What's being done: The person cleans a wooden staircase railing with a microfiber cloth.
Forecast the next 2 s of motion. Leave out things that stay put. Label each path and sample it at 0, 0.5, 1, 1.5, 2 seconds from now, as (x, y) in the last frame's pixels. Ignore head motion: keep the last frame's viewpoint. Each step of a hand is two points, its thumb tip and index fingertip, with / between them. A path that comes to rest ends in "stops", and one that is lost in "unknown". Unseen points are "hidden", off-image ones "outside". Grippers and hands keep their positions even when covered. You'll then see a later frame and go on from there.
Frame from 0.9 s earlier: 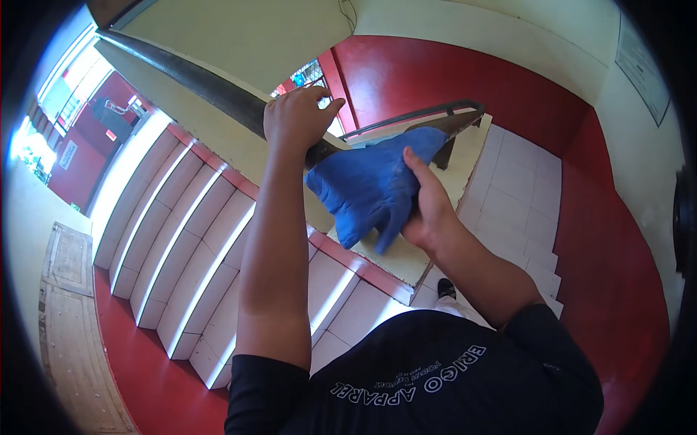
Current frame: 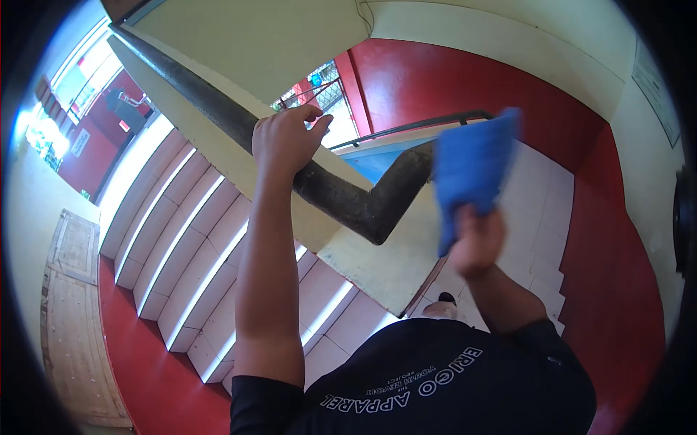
blue microfiber cloth: (475, 169) (404, 175) (419, 144) (425, 144) (438, 133)
left hand: (327, 120)/(316, 119) (329, 122)/(316, 117) (328, 122)/(316, 114) (321, 110)/(308, 99) (263, 428)/(446, 404)
right hand: (458, 208)/(455, 186) (422, 179)/(414, 164) (436, 153)/(429, 142) (444, 150)/(441, 139) (451, 143)/(443, 139)

